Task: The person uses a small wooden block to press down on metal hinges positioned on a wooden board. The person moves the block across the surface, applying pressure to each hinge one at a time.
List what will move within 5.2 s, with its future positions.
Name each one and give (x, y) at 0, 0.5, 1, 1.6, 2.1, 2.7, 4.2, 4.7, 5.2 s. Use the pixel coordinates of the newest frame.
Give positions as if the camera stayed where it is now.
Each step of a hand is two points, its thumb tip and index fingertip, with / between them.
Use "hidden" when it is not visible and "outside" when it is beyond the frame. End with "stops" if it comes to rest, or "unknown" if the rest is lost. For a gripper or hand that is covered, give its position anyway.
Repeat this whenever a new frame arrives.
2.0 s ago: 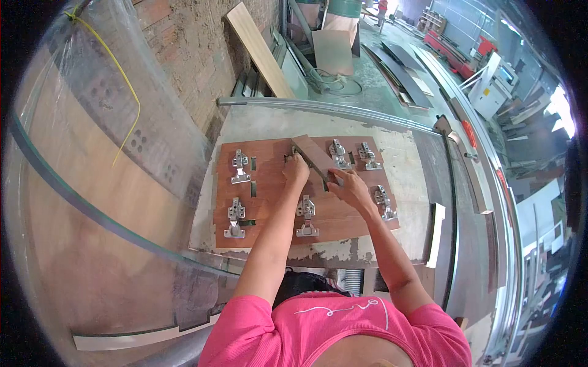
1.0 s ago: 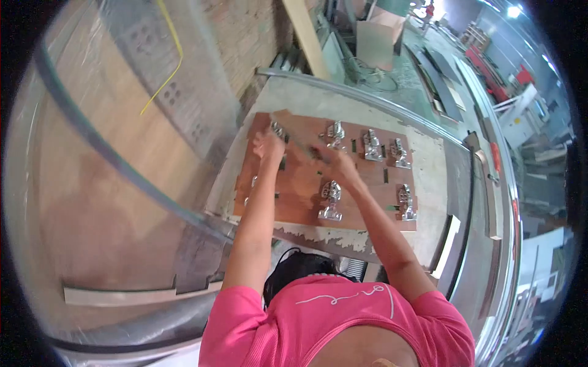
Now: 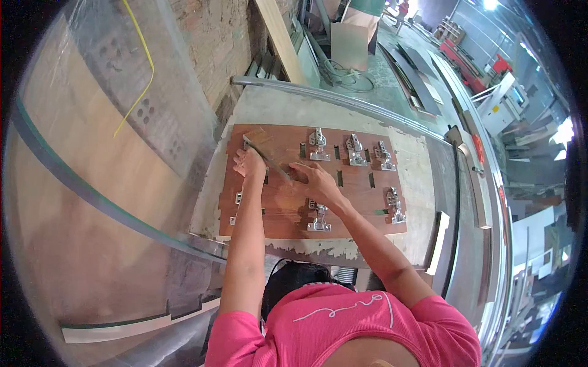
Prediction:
small flat wooden block: (275, 157) (272, 157) (288, 189) (274, 208) (275, 210) (279, 213) (359, 220) stops
left hand: (252, 154)/(249, 151) (251, 154)/(247, 152) (226, 189)/(215, 180) (248, 212)/(238, 202) (247, 211)/(237, 203) (247, 210)/(238, 204) (317, 219)/(299, 201) (312, 221)/(301, 211) (316, 217)/(305, 202)
right hand: (291, 185)/(293, 164) (291, 186)/(292, 165) (317, 223)/(313, 200) (306, 241)/(299, 217) (303, 245)/(298, 220) (305, 245)/(300, 221) (375, 255)/(374, 233) (370, 260)/(369, 237) (372, 262)/(371, 240)

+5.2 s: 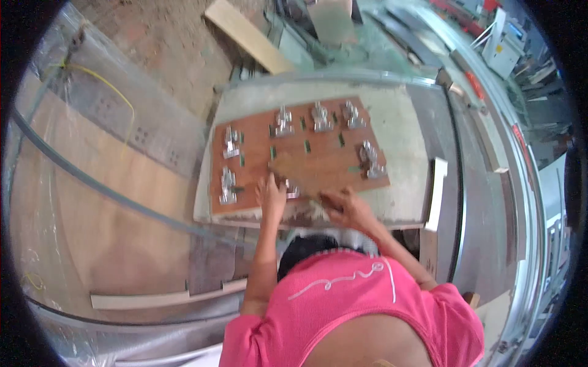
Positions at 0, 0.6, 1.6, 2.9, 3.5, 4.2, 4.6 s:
small flat wooden block: (304, 180) (364, 156) (390, 164) (365, 115) (345, 107) (332, 115) (328, 115)
left hand: (283, 184)/(272, 173) (342, 175)/(338, 160) (374, 176)/(370, 163) (356, 131)/(350, 128) (328, 123)/(319, 114) (322, 125)/(317, 121) (319, 122)/(315, 119)
right hand: (329, 216)/(325, 193) (376, 195)/(379, 175) (398, 199)/(403, 182) (374, 140)/(376, 126) (359, 133)/(361, 118) (345, 140)/(348, 125) (341, 139)/(344, 125)

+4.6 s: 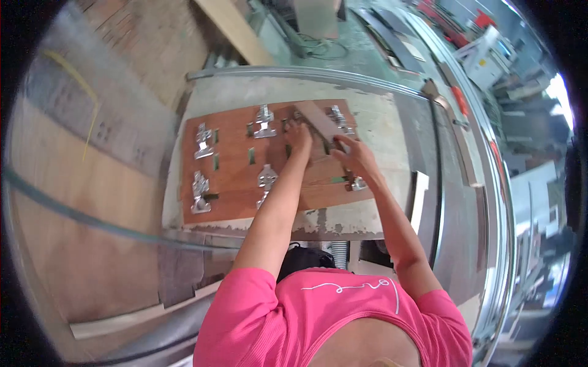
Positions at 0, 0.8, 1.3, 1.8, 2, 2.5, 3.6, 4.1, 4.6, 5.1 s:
small flat wooden block: (321, 124) (279, 125) (275, 125) (213, 140) (211, 138) (209, 139) (214, 194) (223, 195) (291, 191) (301, 195)
left hand: (302, 126)/(297, 121) (263, 125)/(258, 121) (261, 125)/(257, 122) (204, 140)/(196, 136) (201, 145)/(202, 143) (202, 143)/(201, 141) (203, 194)/(195, 187) (203, 194)/(193, 185) (274, 193)/(260, 181) (272, 191)/(262, 179)
right hand: (333, 152)/(336, 136) (297, 151)/(298, 134) (289, 149)/(291, 133) (232, 159)/(232, 141) (228, 161)/(229, 142) (226, 162)/(228, 142) (244, 219)/(238, 198) (256, 222)/(248, 201) (313, 228)/(313, 206) (322, 230)/(322, 209)

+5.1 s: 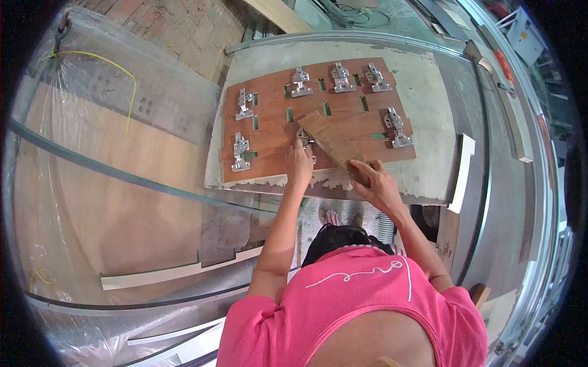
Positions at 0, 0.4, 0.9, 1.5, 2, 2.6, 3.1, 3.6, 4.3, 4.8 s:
small flat wooden block: (334, 146) (358, 142) (419, 139) (414, 140) (411, 138) (402, 78) (388, 74) (391, 73) (377, 52) (353, 68)
left hand: (309, 147)/(299, 136) (313, 145)/(300, 133) (394, 135)/(388, 119) (393, 135)/(388, 124) (392, 135)/(387, 122) (376, 93)/(366, 91) (375, 85)/(376, 94) (372, 88)/(376, 94) (361, 75)/(353, 73) (342, 82)/(334, 78)
right hand: (356, 185)/(355, 162) (379, 185)/(379, 162) (425, 182)/(432, 162) (419, 183)/(426, 164) (415, 180)/(422, 163) (411, 121)/(417, 101) (399, 103)/(403, 89) (400, 103)/(405, 89) (389, 90)/(395, 70) (368, 99)/(369, 82)

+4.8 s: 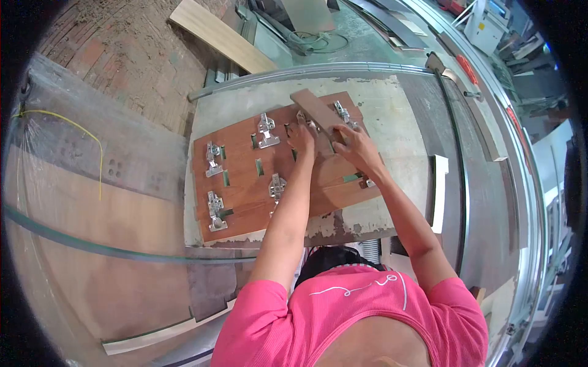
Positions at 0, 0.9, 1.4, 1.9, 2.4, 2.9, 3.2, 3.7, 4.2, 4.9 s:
small flat wooden block: (319, 115) (325, 118) (277, 110) (265, 123) (265, 126) (209, 134) (209, 157) (211, 156) (209, 156) (208, 165)
left hand: (309, 125)/(299, 121) (308, 126)/(301, 120) (268, 130)/(256, 126) (266, 133)/(263, 131) (268, 133)/(266, 132) (214, 148)/(202, 146) (211, 156)/(208, 154) (211, 156)/(210, 155) (212, 156)/(210, 156) (192, 163)/(189, 162)
right hand: (337, 146)/(337, 127) (341, 148)/(341, 129) (299, 144)/(300, 119) (283, 151)/(285, 131) (280, 150)/(284, 131) (237, 160)/(231, 138) (229, 174)/(228, 156) (232, 174)/(229, 155) (231, 176)/(227, 156) (236, 188)/(232, 168)

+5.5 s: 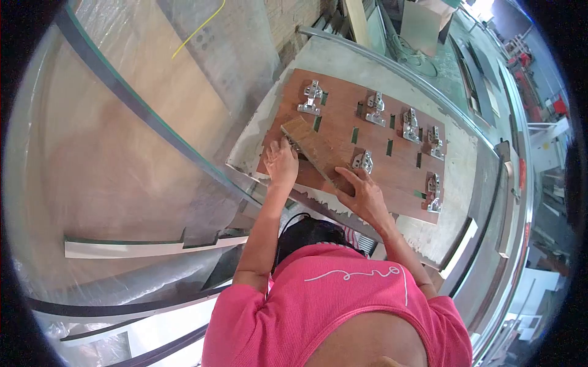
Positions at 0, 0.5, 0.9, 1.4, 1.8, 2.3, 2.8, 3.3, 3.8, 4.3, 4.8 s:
small flat wooden block: (318, 154) (319, 155) (320, 155) (321, 157) (377, 144) (394, 179) stops
left hand: (295, 152)/(285, 139) (293, 148)/(285, 140) (293, 148)/(286, 142) (293, 149)/(286, 139) (342, 158)/(334, 139) (366, 181)/(358, 173) (365, 181)/(356, 169) (363, 182)/(356, 171) stops
right hand: (339, 193)/(341, 168) (341, 194)/(342, 169) (341, 196)/(343, 170) (342, 197)/(344, 171) (388, 197)/(396, 171) (395, 228)/(405, 206) (394, 234)/(404, 211) stops

